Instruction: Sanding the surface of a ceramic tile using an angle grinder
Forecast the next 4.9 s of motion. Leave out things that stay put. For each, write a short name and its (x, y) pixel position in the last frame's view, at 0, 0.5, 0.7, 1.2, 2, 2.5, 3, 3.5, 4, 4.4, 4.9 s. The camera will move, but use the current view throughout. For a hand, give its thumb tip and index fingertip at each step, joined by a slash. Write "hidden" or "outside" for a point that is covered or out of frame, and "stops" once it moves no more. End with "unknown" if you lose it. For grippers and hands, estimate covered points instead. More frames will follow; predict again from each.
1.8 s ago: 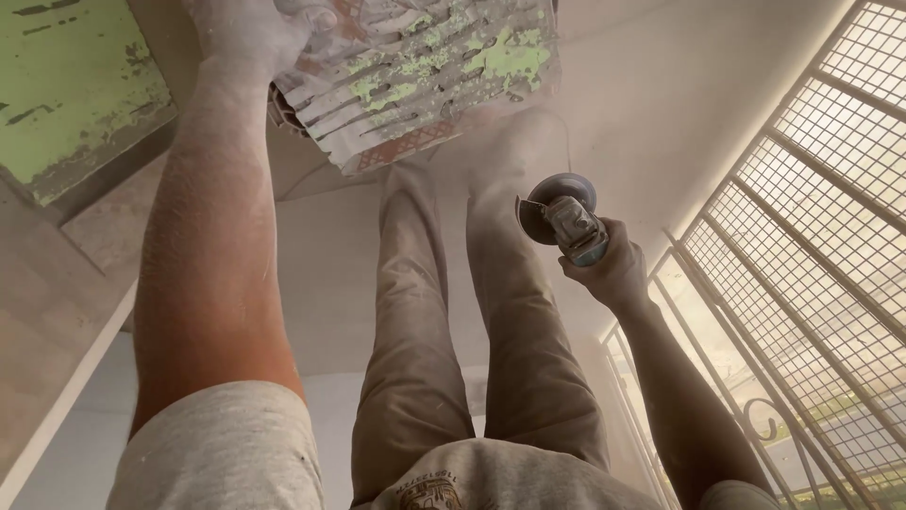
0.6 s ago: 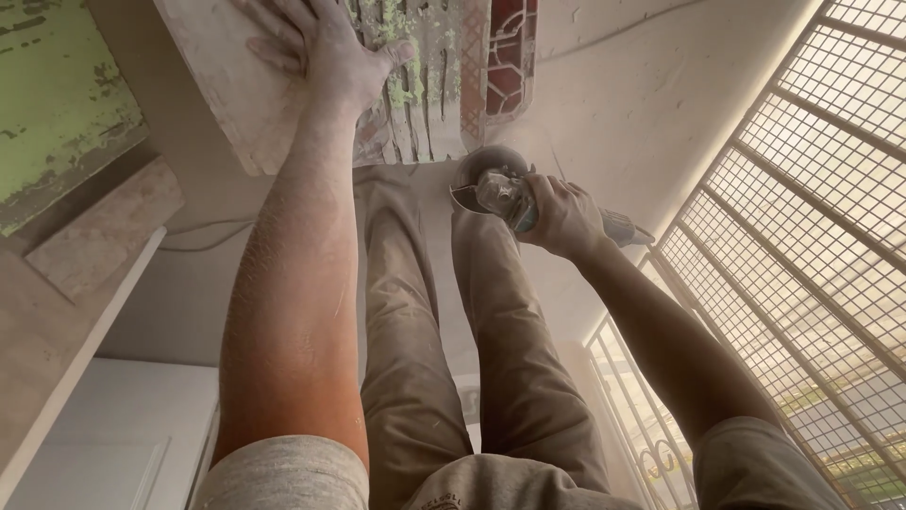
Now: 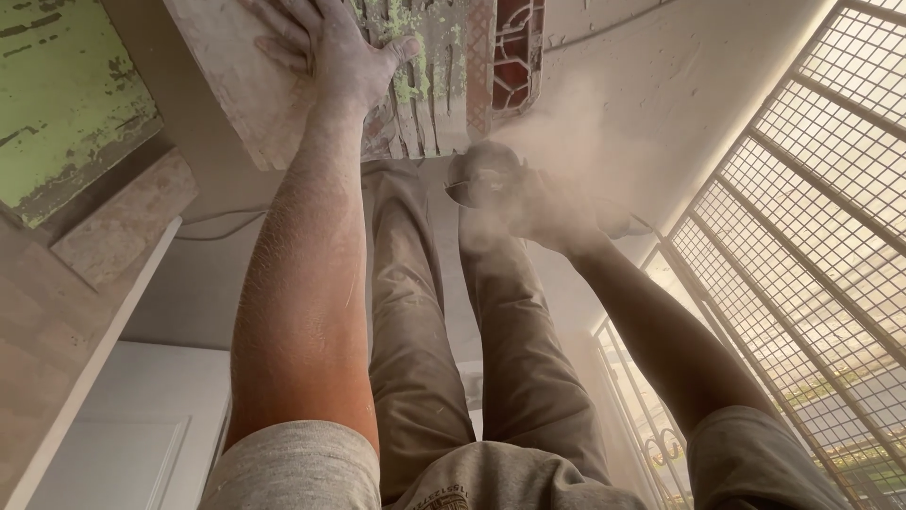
angle grinder: (510, 191) (496, 191) (495, 191) (493, 189) (507, 186) (482, 187) (477, 185) (469, 186) (470, 185) (460, 185) (446, 185)
right hand: (491, 200)/(509, 195) (499, 211)/(501, 196) (494, 219)/(508, 176) (492, 213)/(500, 165) (506, 185)/(507, 181) (492, 200)/(490, 170) (457, 211)/(479, 158) (467, 216)/(474, 165) (465, 213)/(476, 165) (460, 216)/(463, 165) (449, 221)/(451, 160)

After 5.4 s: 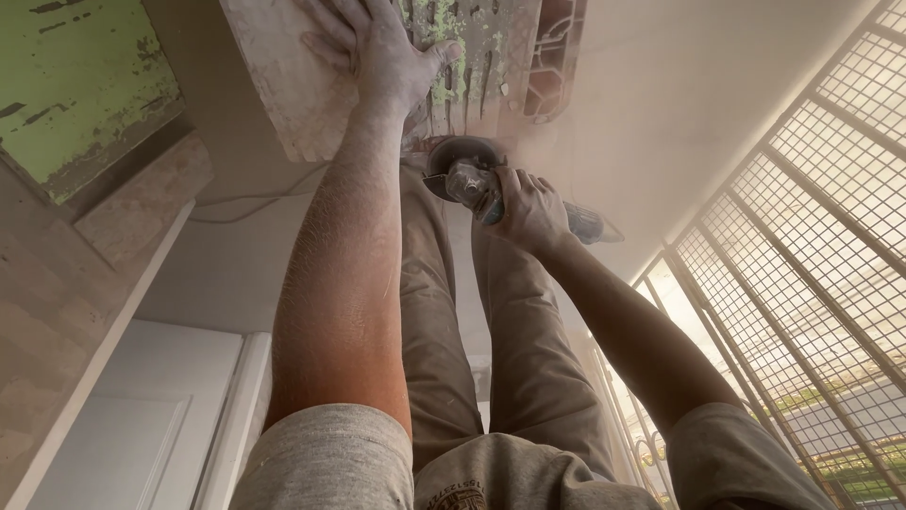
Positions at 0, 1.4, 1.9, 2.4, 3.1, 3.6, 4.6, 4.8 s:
angle grinder: (487, 188) (556, 200) (550, 227) (536, 201) (540, 123) (522, 166) (548, 163) (541, 149)
ceramic tile with green paint and mortar ridges: (379, 52) (381, 53) (376, 24) (409, 21) (407, 8) outside (410, 29) (414, 31)
left hand: (463, 47)/outside (463, 48)/outside (371, 51)/(240, 2) (395, 76)/(279, 28) (411, 92)/outside (409, 83)/outside (422, 76)/outside (399, 81)/outside
right hand: (484, 217)/(497, 175) (547, 232)/(571, 189) (544, 264)/(569, 213) (530, 235)/(554, 183) (535, 159)/(560, 101) (527, 199)/(524, 129) (548, 195)/(561, 139) (542, 193)/(559, 140)

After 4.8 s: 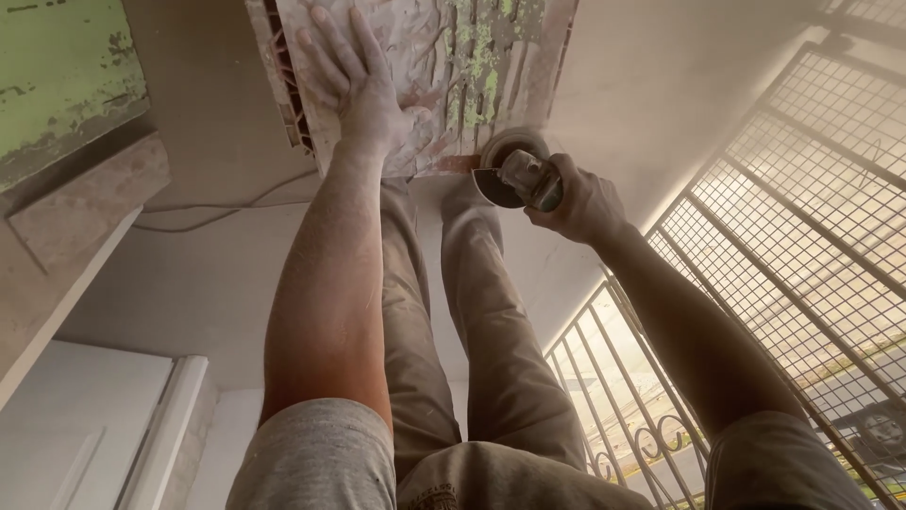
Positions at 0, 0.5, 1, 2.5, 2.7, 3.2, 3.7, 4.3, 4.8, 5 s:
angle grinder: (529, 177) (514, 190) (505, 193) (482, 210) (469, 204) (516, 158) (488, 179) (457, 146) (494, 153) (505, 155)
ceramic tile with green paint and mortar ridges: (425, 65) (422, 71) (423, 75) (437, 89) (436, 96) (432, 97) (432, 68) (427, 95) stops
left hand: (403, 107)/(344, 15) (412, 103)/(347, 18) (435, 107)/(350, 19) (432, 107)/(367, 30) (422, 82)/(393, 50) (420, 73)/(394, 45) (428, 67)/(363, 27) (415, 72)/(385, 42) (418, 71)/(376, 35) (422, 70)/(359, 29)
right hand: (529, 215)/(545, 170) (514, 223)/(535, 181) (499, 225)/(527, 191) (486, 231)/(490, 179) (473, 232)/(478, 176) (507, 195)/(536, 156) (496, 210)/(506, 161) (470, 175)/(475, 120) (500, 183)/(512, 134) (505, 184)/(523, 137)

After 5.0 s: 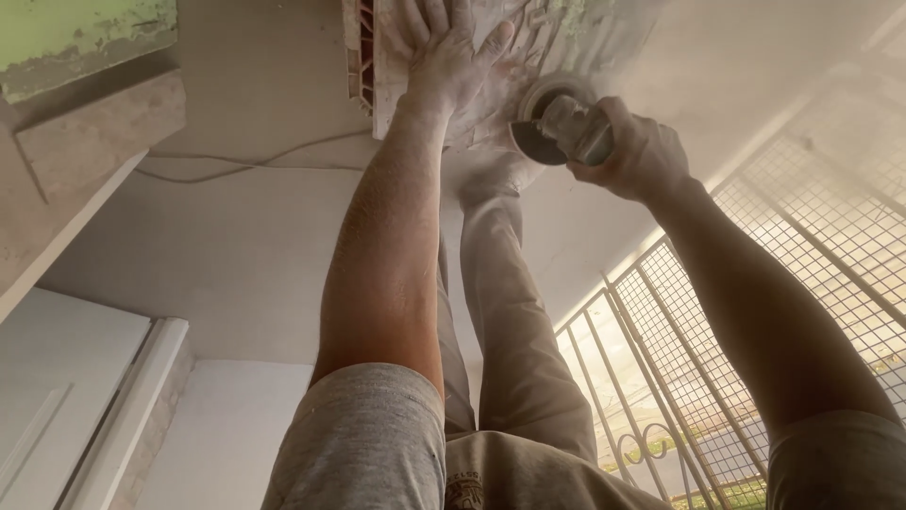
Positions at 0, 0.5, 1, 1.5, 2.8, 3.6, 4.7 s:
angle grinder: (575, 129) (585, 157) (610, 134) (600, 150) (622, 101) (580, 137) (568, 146)
ceramic tile with green paint and mortar ridges: (507, 50) (506, 51) (508, 45) (511, 40) (525, 8) (517, 8) (525, 19)
right hand: (570, 159)/(597, 112) (584, 187)/(604, 142) (607, 175)/(631, 128) (606, 180)/(622, 134) (628, 143)/(657, 89) (592, 172)/(612, 120) (574, 154)/(599, 106)

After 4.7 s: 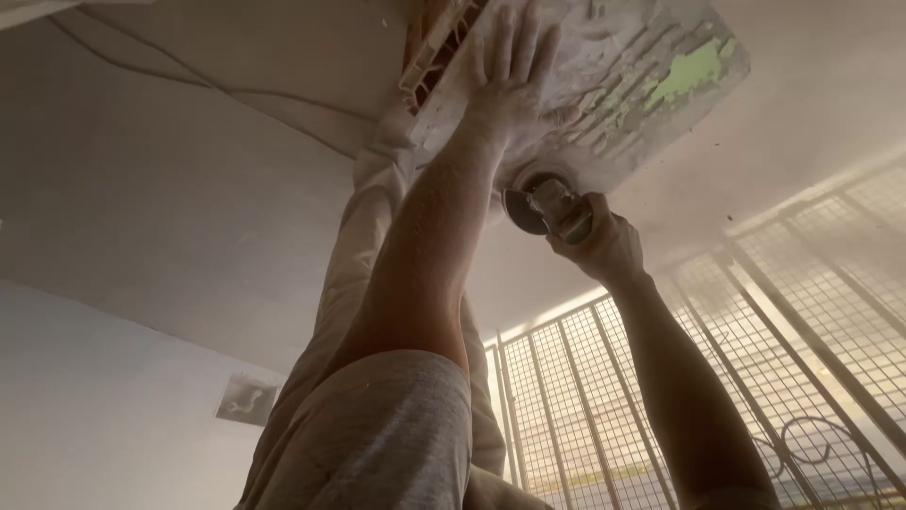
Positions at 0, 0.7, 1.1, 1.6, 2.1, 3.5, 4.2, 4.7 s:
angle grinder: (555, 207) (526, 212) (550, 188) (566, 220) (550, 243) (608, 211) (623, 194) (631, 188)
ceramic tile with green paint and mortar ridges: (573, 91) (568, 79) (573, 68) (572, 82) (575, 69) (563, 54) (577, 55) (564, 53)
left hand: (582, 93)/(551, 8) (577, 94)/(546, 9) (575, 92)/(543, 6) (571, 91)/outside (498, 109)/(516, 3) (520, 104)/outside (516, 59)/outside (516, 105)/outside
right hand: (557, 216)/(592, 186) (526, 239)/(558, 207) (533, 226)/(570, 200) (565, 244)/(596, 214) (542, 273)/(571, 243) (589, 236)/(613, 188) (608, 217)/(633, 166) (614, 211)/(642, 150)

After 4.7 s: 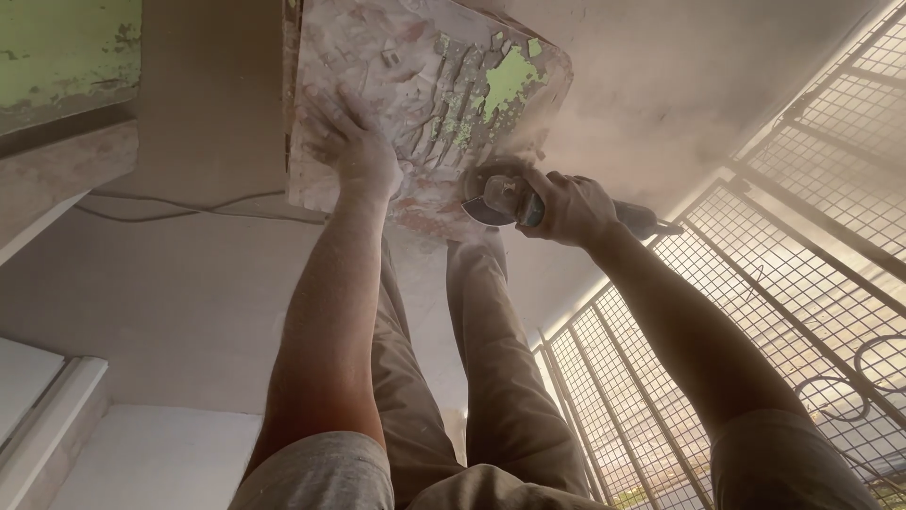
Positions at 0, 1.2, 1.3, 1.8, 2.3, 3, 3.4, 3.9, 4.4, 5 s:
angle grinder: (524, 201) (534, 171) (539, 166) (507, 213) (522, 184) (534, 166) (535, 163) (544, 154) (552, 146) (554, 139)
right hand: (518, 226)/(518, 164) (532, 204)/(543, 147) (537, 205)/(551, 154) (506, 242)/(516, 189) (519, 214)/(528, 158) (530, 197)/(536, 136) (531, 192)/(527, 126) (542, 184)/(540, 118) (547, 177)/(551, 110) (550, 172)/(555, 105)

